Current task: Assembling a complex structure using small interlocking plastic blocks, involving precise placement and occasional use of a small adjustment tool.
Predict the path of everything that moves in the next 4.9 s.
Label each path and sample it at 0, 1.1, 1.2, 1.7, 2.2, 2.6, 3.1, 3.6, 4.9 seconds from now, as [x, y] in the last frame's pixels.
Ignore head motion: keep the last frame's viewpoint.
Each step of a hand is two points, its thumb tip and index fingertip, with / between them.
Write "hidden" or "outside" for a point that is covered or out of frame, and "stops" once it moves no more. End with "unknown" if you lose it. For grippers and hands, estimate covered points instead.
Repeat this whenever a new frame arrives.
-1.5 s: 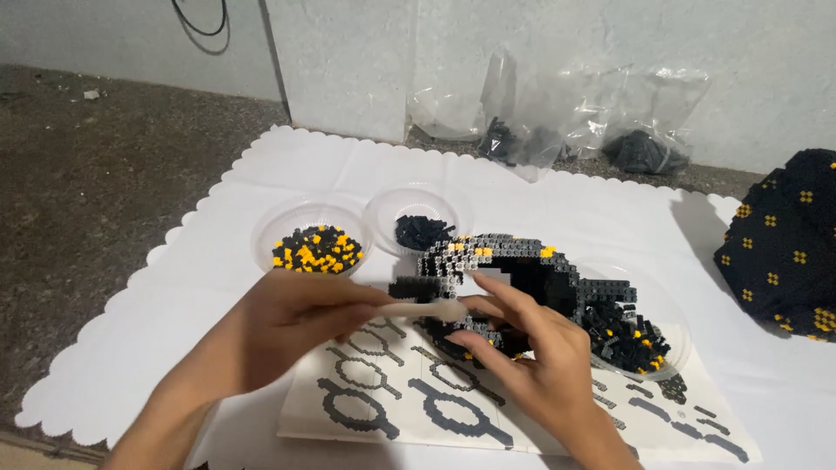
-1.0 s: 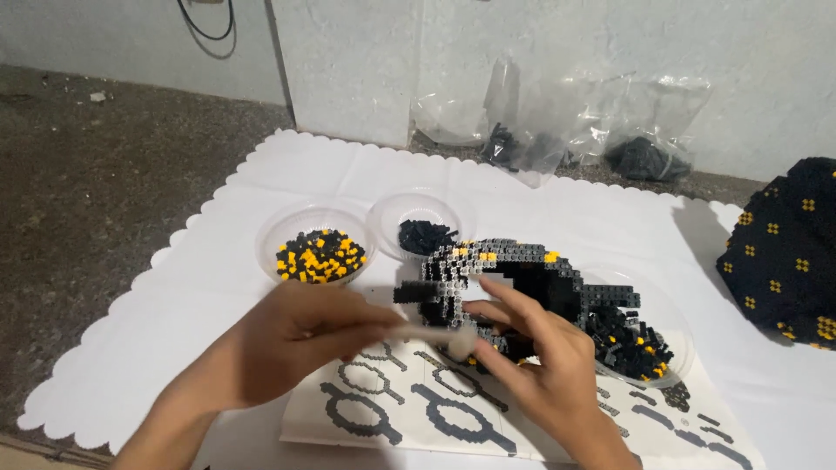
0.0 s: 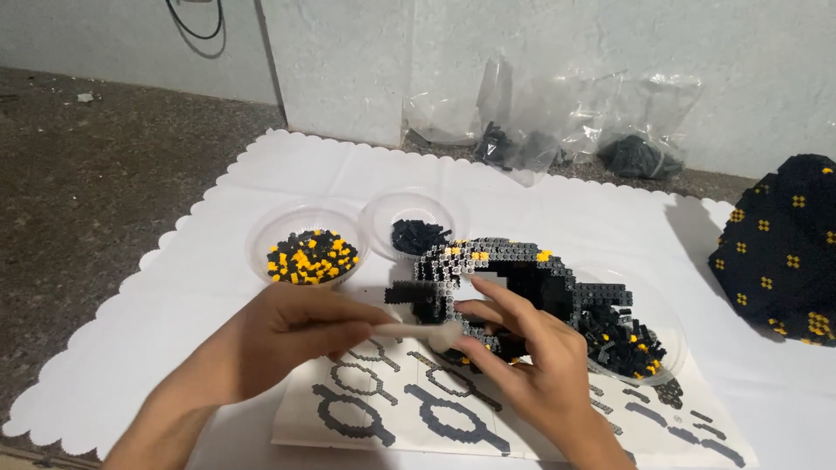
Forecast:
small white plastic hammer: [405, 332] [306, 287] [299, 319] hidden hidden hidden hidden hidden hidden
left hand: [369, 325]/[391, 316] [291, 298]/[306, 289] [285, 329]/[298, 317] [386, 285]/[407, 235] [437, 301]/[449, 264] stops
right hand: [455, 340]/[476, 281] [449, 343]/[475, 277] [449, 342]/[476, 278] [447, 341]/[477, 279] [592, 293]/[584, 283] [625, 289]/[623, 282] [630, 321]/[594, 291] [619, 312]/[596, 295] [636, 315]/[606, 294]

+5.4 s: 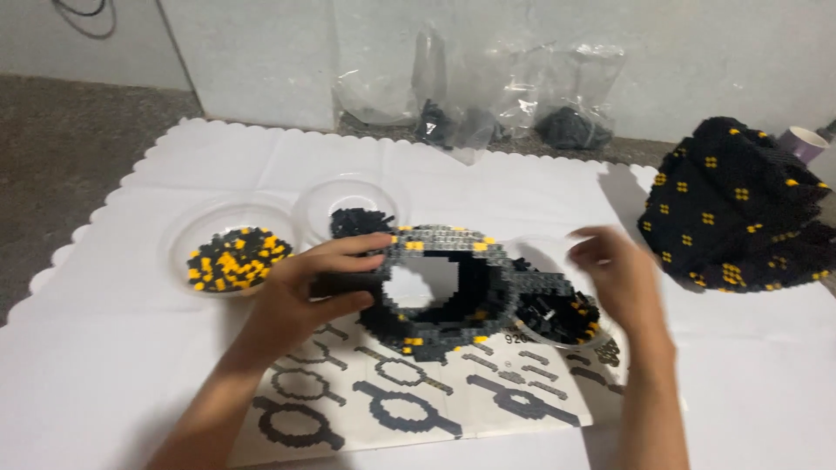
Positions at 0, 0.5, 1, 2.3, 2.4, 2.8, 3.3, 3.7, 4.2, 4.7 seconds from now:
black and yellow hollow block structure: [439, 291] [433, 292] [437, 294] [433, 298] [425, 300] [416, 297] [421, 293] stops
tiny black block: hidden [550, 217] [539, 234] [508, 270] [436, 289] [391, 302] [383, 309] [378, 318] [381, 310] [380, 308]
left hand: [374, 299]/[381, 260] [372, 317]/[379, 279] [381, 327]/[372, 307] [384, 344]/[380, 269] [382, 347]/[380, 273] [375, 318]/[382, 293] [379, 317]/[371, 311] [374, 324]/[364, 326] [363, 316]/[371, 309] [357, 317]/[372, 316]
right hand: [573, 262]/[572, 234] [544, 229]/[570, 184] [537, 244]/[553, 206] [517, 275]/[540, 230] [457, 300]/[466, 250] [401, 306]/[412, 251] [392, 319]/[399, 263] [381, 369]/[402, 267] [380, 358]/[415, 250] [381, 360]/[415, 249]

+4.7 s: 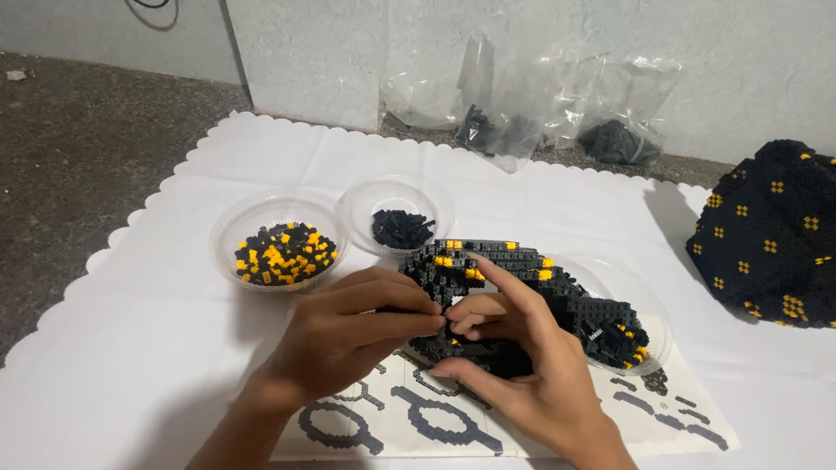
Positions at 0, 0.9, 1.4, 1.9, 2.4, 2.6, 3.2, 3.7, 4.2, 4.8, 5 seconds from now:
small white plastic hammer: [258, 388] [258, 388] [258, 388] [258, 388] [258, 388] [258, 388] [258, 388] [302, 349] [414, 351] [405, 350] [412, 350]
left hand: [420, 327]/[435, 326] [420, 331]/[439, 321] [421, 329]/[439, 320] [418, 330]/[440, 319] [409, 324]/[436, 323] [411, 324]/[433, 323] [327, 328]/[330, 299] [268, 389]/[308, 340] [354, 370]/[390, 332] [346, 370]/[382, 325] [350, 369]/[381, 324]

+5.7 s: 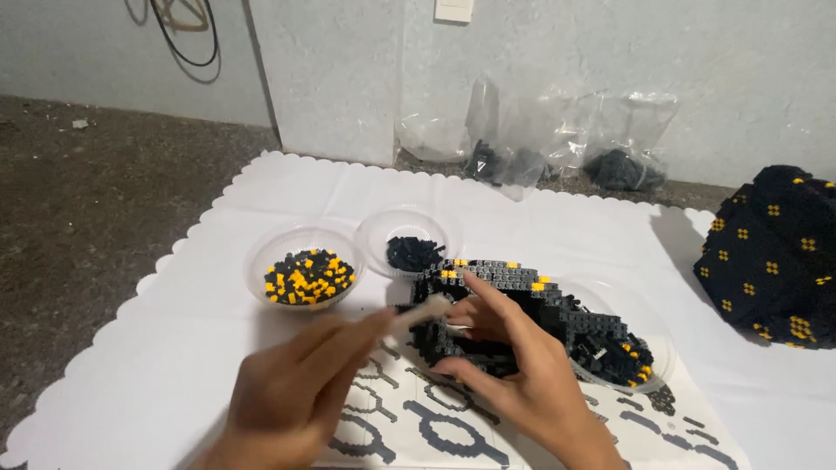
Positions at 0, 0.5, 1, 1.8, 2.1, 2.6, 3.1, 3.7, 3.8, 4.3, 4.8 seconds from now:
small white plastic hammer: [405, 320] [406, 329] [404, 319] [315, 311] [270, 379] stops
left hand: [356, 356]/[382, 319] [363, 347]/[389, 319] [360, 342]/[389, 316] [302, 324]/[316, 309] [334, 353]/[346, 316] [420, 338]/[432, 279] [416, 340]/[431, 301] [411, 343]/[430, 299] [411, 342]/[430, 299] [410, 344]/[426, 301] [409, 342]/[422, 304]
right hand: [439, 372]/[467, 274] [439, 369]/[466, 276] [438, 372]/[466, 277] [440, 367]/[464, 280] [437, 369]/[462, 281] [436, 375]/[459, 289] [437, 373]/[478, 275] [437, 373]/[468, 285] [435, 374]/[464, 288] [433, 370]/[446, 290] [433, 369]/[436, 297]

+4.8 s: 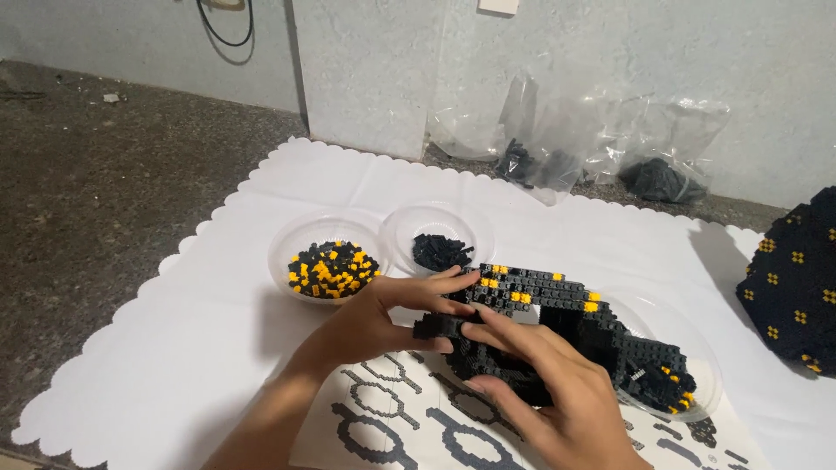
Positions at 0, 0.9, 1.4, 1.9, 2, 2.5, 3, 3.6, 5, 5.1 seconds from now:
black and yellow hollow block structure: [534, 336] [537, 338] [541, 351] [538, 335] stops
left hand: [448, 351]/[465, 312] [448, 351]/[471, 312] [448, 368]/[473, 329] [444, 332]/[469, 293] [432, 310]/[460, 282] [443, 250]/[450, 255] [458, 275]/[442, 285] [455, 272]/[433, 287] [459, 244]/[468, 229] [462, 246]/[467, 227]
right hand: [473, 383]/[483, 306] [650, 283]/[649, 268] [646, 299]/[612, 296] [697, 292]/[597, 284] [672, 329]/[602, 298] [644, 320]/[607, 305] [648, 328]/[610, 306] [646, 338]/[612, 313] stops

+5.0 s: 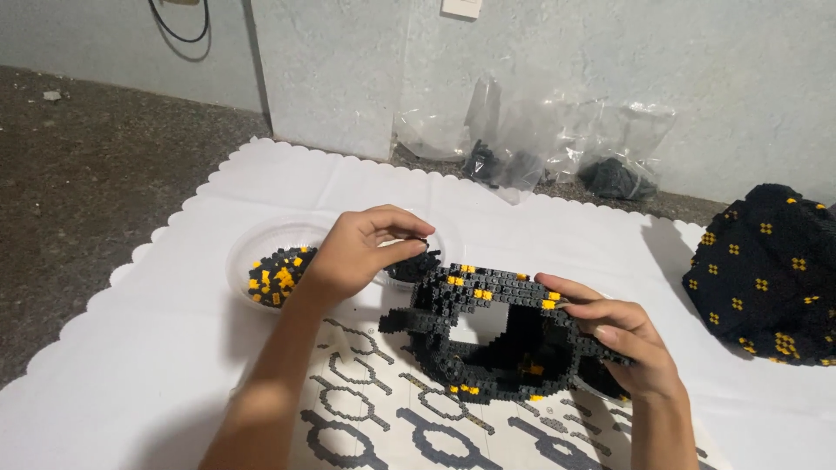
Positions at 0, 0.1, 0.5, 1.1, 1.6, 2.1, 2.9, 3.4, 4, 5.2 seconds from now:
tiny black block: [427, 240] [427, 239] [450, 260] [451, 308] [431, 315] [427, 321] [428, 321] [428, 322] [427, 321] hidden
left hand: [423, 247]/[431, 232] [426, 248]/[431, 230] [439, 269]/[446, 250] [440, 320]/[451, 311] [409, 329]/[426, 324] [413, 328]/[420, 325] [413, 330]/[421, 327] [413, 330]/[422, 328] [412, 329]/[424, 326] [408, 335]/[428, 326]
right hand: [597, 333]/[570, 312] [598, 330]/[569, 310] [635, 312]/[572, 308] [608, 325]/[568, 311] [597, 330]/[568, 311] stops

